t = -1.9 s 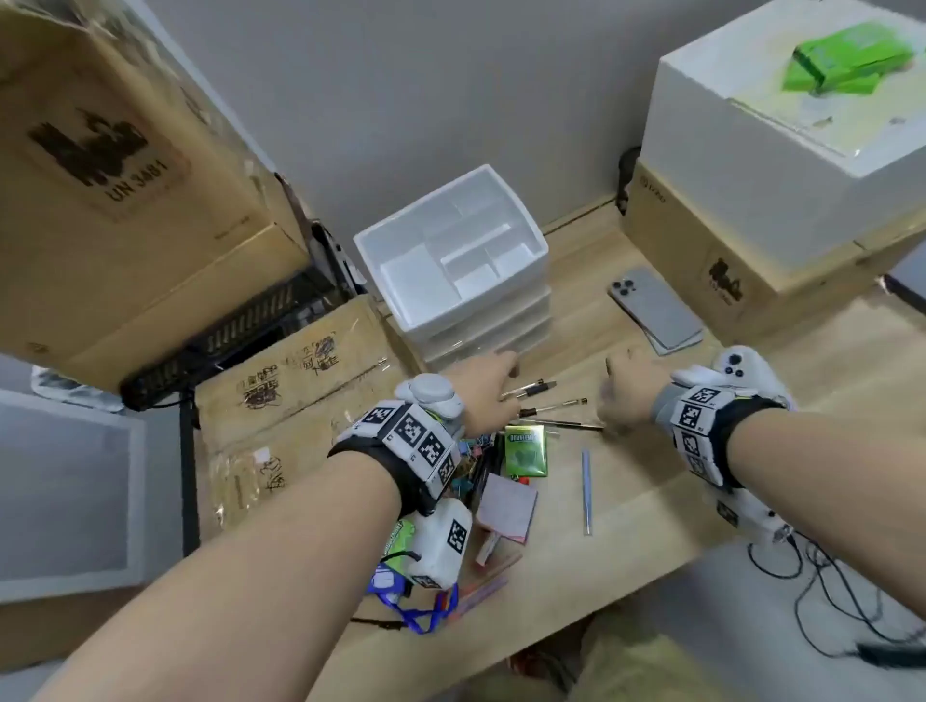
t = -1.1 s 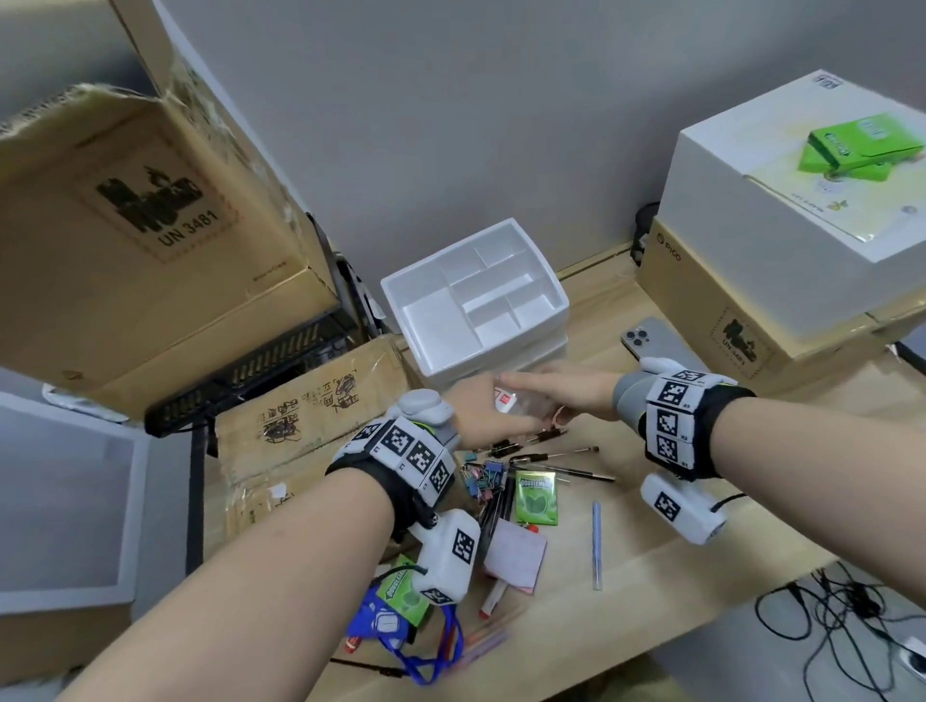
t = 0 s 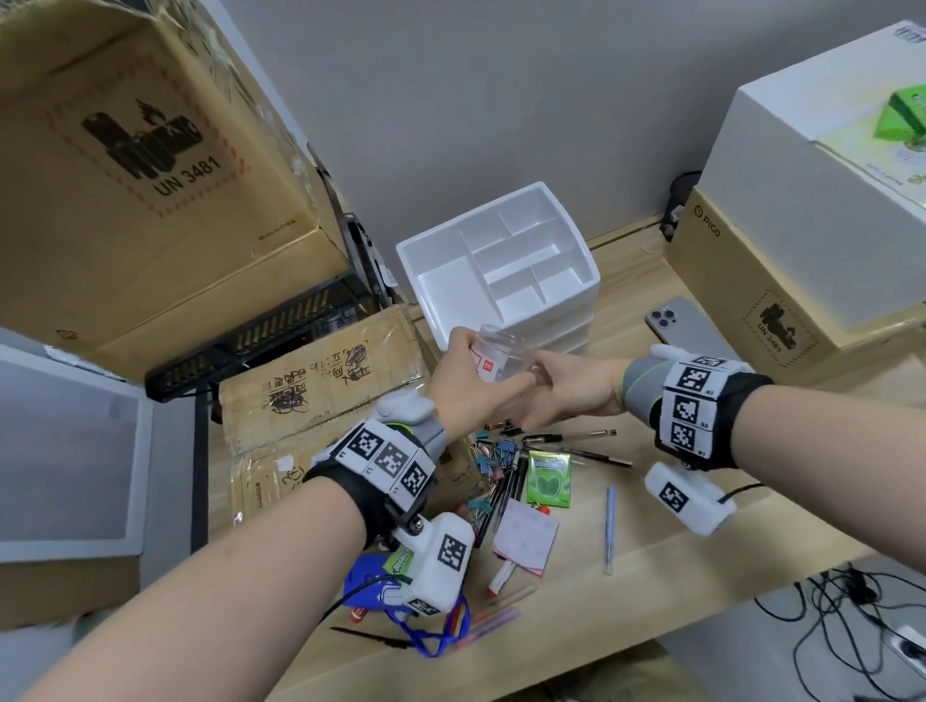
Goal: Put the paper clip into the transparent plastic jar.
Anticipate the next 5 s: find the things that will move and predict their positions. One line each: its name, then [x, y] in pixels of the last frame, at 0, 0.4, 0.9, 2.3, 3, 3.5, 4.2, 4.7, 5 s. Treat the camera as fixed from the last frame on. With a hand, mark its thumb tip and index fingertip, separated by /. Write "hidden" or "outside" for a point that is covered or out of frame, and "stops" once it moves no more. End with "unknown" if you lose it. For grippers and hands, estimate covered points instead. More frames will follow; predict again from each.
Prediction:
transparent plastic jar: [499, 356] [467, 352] [462, 355] [543, 484] [498, 517] [486, 526] [459, 533] stops
teal binder clip: hidden hidden hidden [559, 424] [506, 504] [490, 532] hidden hidden hidden
left hand: [536, 376]/[490, 346] [497, 371]/[456, 342] [495, 378]/[456, 346] [572, 519]/[527, 469] [523, 548]/[507, 500] [515, 560]/[490, 505] [483, 565]/[461, 520] stops
right hand: [528, 431]/[499, 386] [493, 471]/[484, 417] [492, 459]/[486, 453] [559, 446]/[548, 429] [519, 514]/[490, 518] [513, 468]/[501, 478] [518, 478]/[517, 473] [500, 487]/[498, 466] [494, 493]/[494, 466]

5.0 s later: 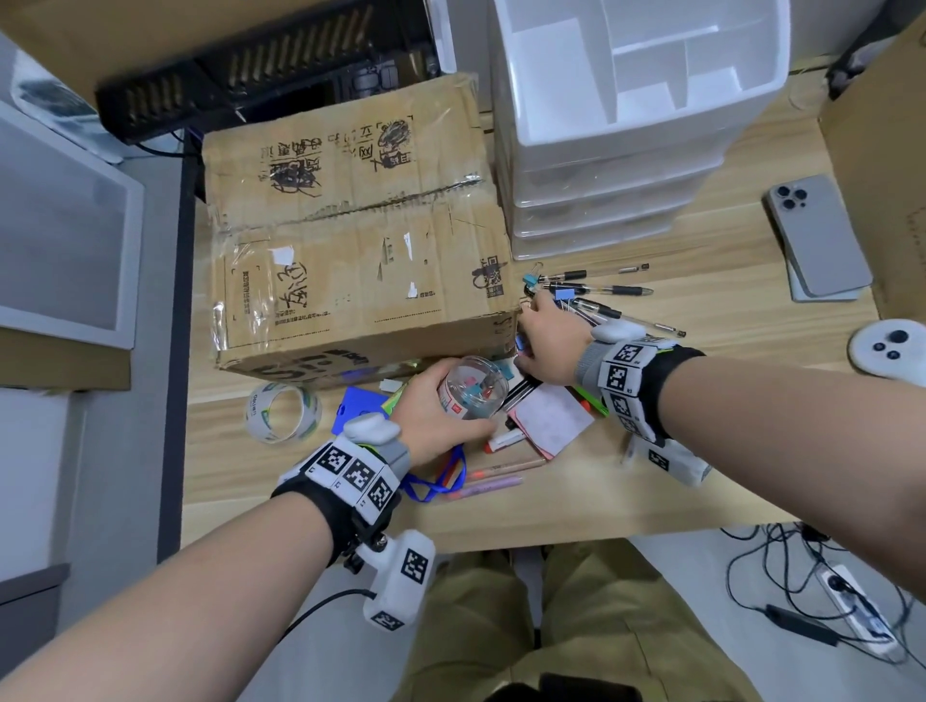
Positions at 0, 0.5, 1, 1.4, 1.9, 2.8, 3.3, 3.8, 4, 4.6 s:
transparent plastic jar: [473, 389] [478, 389] [477, 394] [489, 394] [480, 404] [492, 403] [486, 398] [475, 400] stops
blue binder clip: hidden hidden hidden [564, 293] [564, 293] [564, 293] [564, 293] [562, 295] [562, 296] [546, 322]
left hand: [495, 423]/[477, 372] [497, 424]/[480, 373] [498, 427]/[480, 374] [509, 434]/[490, 375] [504, 448]/[485, 384] [512, 440]/[499, 377] [505, 441]/[488, 376] [494, 440]/[477, 381] [493, 438]/[479, 380] [498, 441]/[485, 377]
right hand: [519, 360]/[525, 332] [536, 345]/[527, 332] [533, 359]/[528, 343] [527, 382]/[515, 366] [499, 406]/[480, 395] [497, 388]/[487, 376] [548, 337]/[545, 328] [556, 297]/[563, 291] [548, 303]/[558, 301] [543, 336]/[553, 319]

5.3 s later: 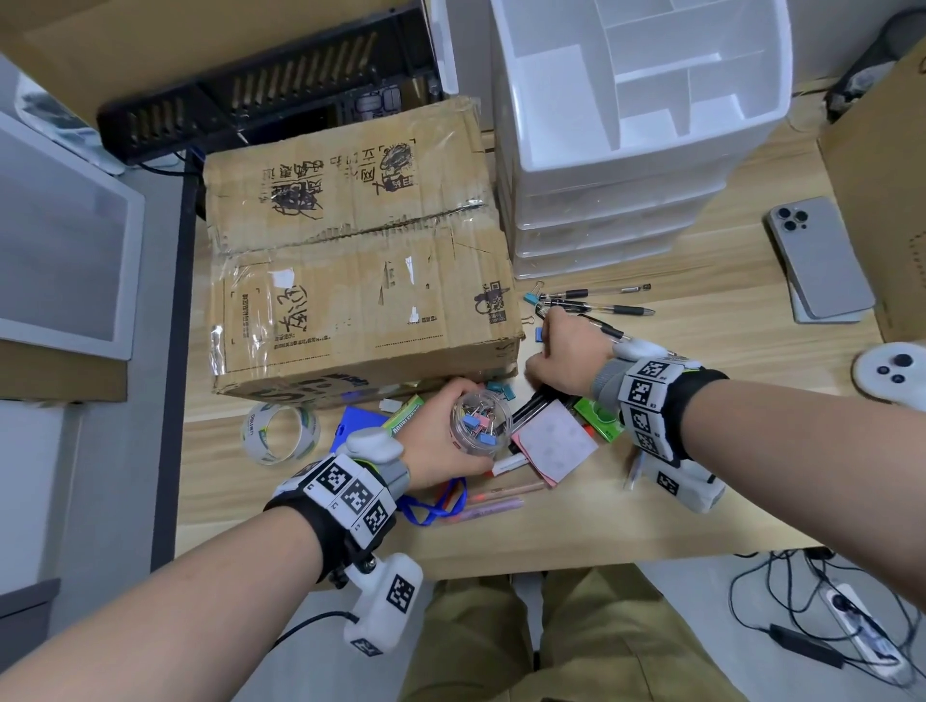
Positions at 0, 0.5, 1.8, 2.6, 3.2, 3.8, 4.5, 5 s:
transparent plastic jar: [480, 423] [484, 422] [542, 413] [513, 428] [497, 425] [494, 431] [483, 428] [483, 428]
blue binder clip: [540, 334] [540, 334] [570, 411] hidden hidden hidden hidden hidden
left hand: [497, 463]/[486, 398] [499, 461]/[487, 397] [567, 461]/[555, 412] [525, 475]/[518, 407] [511, 469]/[502, 404] [508, 476]/[499, 406] [501, 468]/[487, 407] [502, 470]/[485, 404]
right hand: [536, 356]/[550, 340] [553, 306]/[544, 325] [557, 333]/[544, 359] [540, 313]/[528, 302] [513, 337]/[522, 315] [526, 346]/[535, 333] [532, 363]/[534, 348] [534, 370]/[533, 364]

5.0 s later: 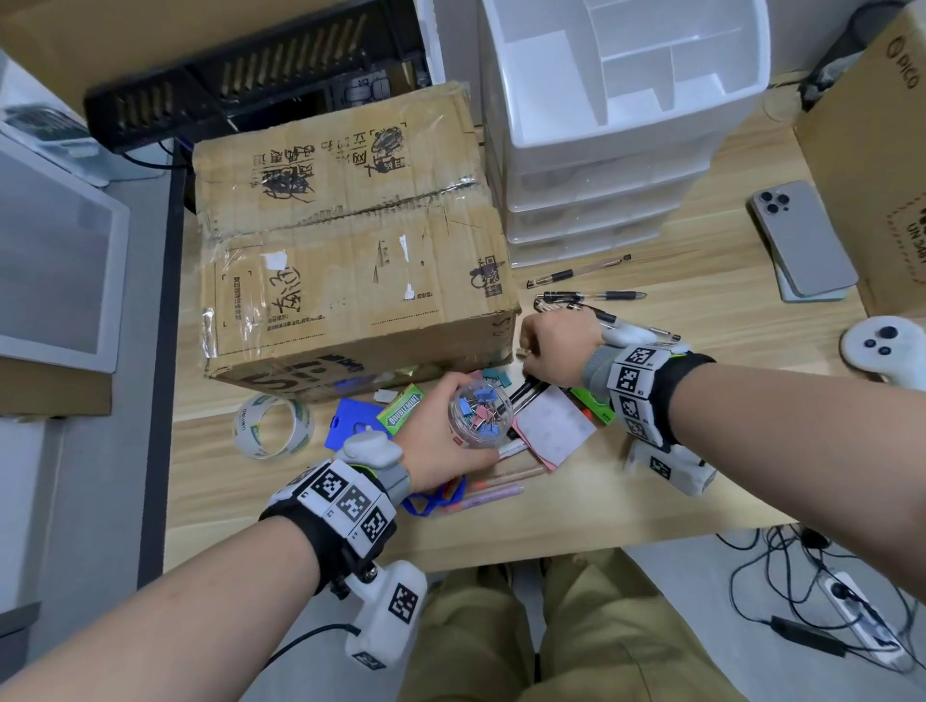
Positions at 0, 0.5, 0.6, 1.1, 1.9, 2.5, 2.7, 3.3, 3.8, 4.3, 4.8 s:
transparent plastic jar: [480, 412] [473, 421] [465, 424] [411, 428] [403, 421] [412, 417] [416, 416] [419, 417] [414, 422] [409, 425] [403, 425]
yellow binder clip: [521, 352] [492, 388] [469, 423] hidden hidden hidden hidden hidden hidden hidden hidden
left hand: [501, 453]/[482, 389] [492, 464]/[475, 404] [489, 467]/[472, 406] [433, 473]/[412, 410] [426, 462]/[403, 402] [433, 457]/[409, 397] [440, 456]/[415, 395] [443, 458]/[417, 396] [438, 462]/[414, 402] [433, 463]/[409, 401] [427, 463]/[402, 402]
right hand: [529, 355]/[528, 350] [498, 405]/[491, 393] [485, 431]/[470, 424] [503, 389]/[496, 377] [452, 430]/[472, 399] [473, 419]/[474, 403] [478, 426]/[476, 408] [479, 421]/[471, 398] [484, 428]/[479, 413] [482, 428]/[463, 415] [474, 433]/[462, 415]

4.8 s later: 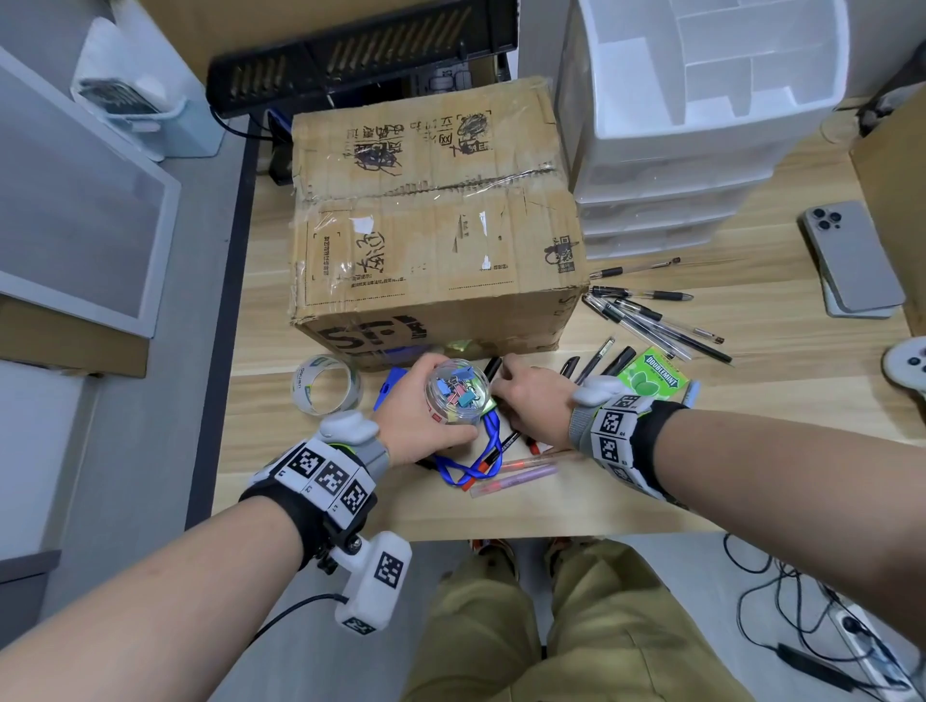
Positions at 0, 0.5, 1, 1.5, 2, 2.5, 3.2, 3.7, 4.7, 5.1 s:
teal binder clip: hidden hidden hidden hidden [522, 389] [513, 384] [498, 375] [506, 381] [519, 391] [517, 380]
left hand: [477, 430]/[457, 372] [482, 433]/[461, 373] [469, 434]/[452, 376] [473, 438]/[458, 381] [460, 438]/[443, 379] [461, 436]/[443, 377] [466, 436]/[450, 378] [458, 436]/[444, 378] [468, 424]/[453, 365] [475, 429]/[461, 368]
right hand: [517, 412]/[505, 395] [519, 400]/[522, 397] [496, 380]/[486, 380] [494, 370]/[480, 362] [525, 412]/[521, 386] [528, 399]/[523, 391] [486, 387]/[492, 378] [515, 392]/[506, 382] [515, 395]/[526, 382] [515, 389]/[518, 375]

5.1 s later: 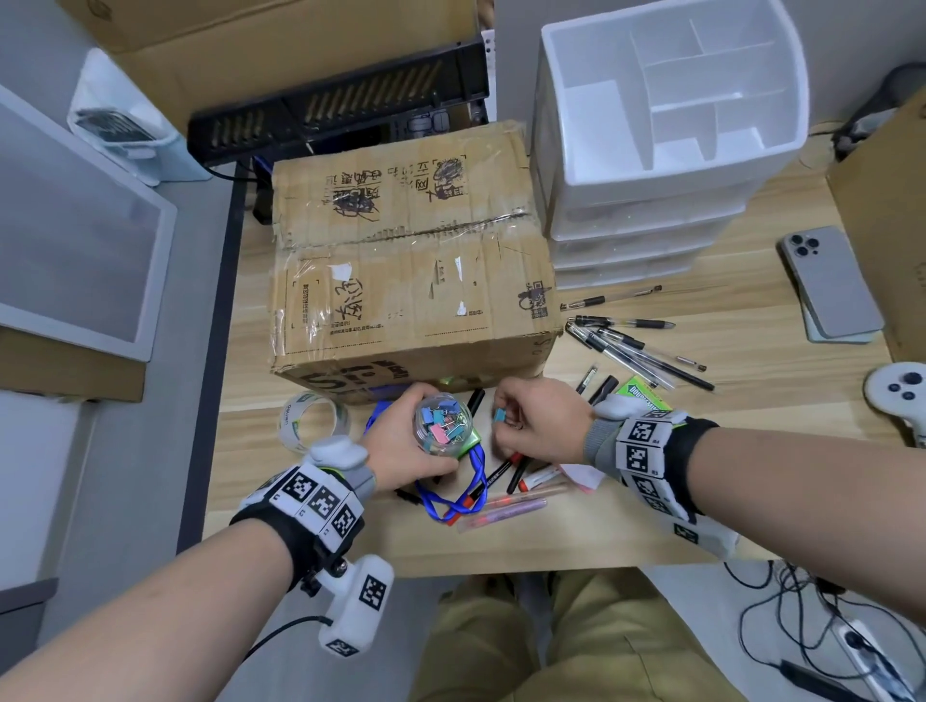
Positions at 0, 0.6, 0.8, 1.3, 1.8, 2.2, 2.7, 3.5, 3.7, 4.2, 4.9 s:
transparent plastic jar: [441, 424] [420, 428] [408, 434] [401, 433] [445, 434] [500, 424] [524, 427] [553, 417] [557, 409] [552, 424] [563, 435]
pink binder clip: [438, 434] [420, 441] [408, 448] [399, 448] [442, 446] [496, 436] [520, 439] [552, 428] [554, 420] hidden hidden
green gum pack: [458, 435] [458, 435] [445, 434] [429, 438] hidden hidden hidden hidden hidden hidden hidden
left hand: [458, 466]/[444, 405] [438, 471]/[423, 410] [426, 479]/[411, 417] [418, 478]/[402, 415] [460, 479]/[452, 417] [512, 470]/[508, 409] [535, 473]/[531, 411] [564, 461]/[558, 403] [566, 455]/[561, 397] [556, 469]/[560, 412] [569, 475]/[566, 428]
right hand: [498, 425]/[502, 410] [491, 426]/[491, 430] [479, 446]/[466, 438] [476, 447]/[446, 423] [544, 434]/[531, 430] [615, 430]/[607, 425] [632, 425]/[630, 425] [566, 412]/[541, 442] [570, 405]/[549, 435] [569, 397]/[564, 414] [546, 408]/[594, 447]

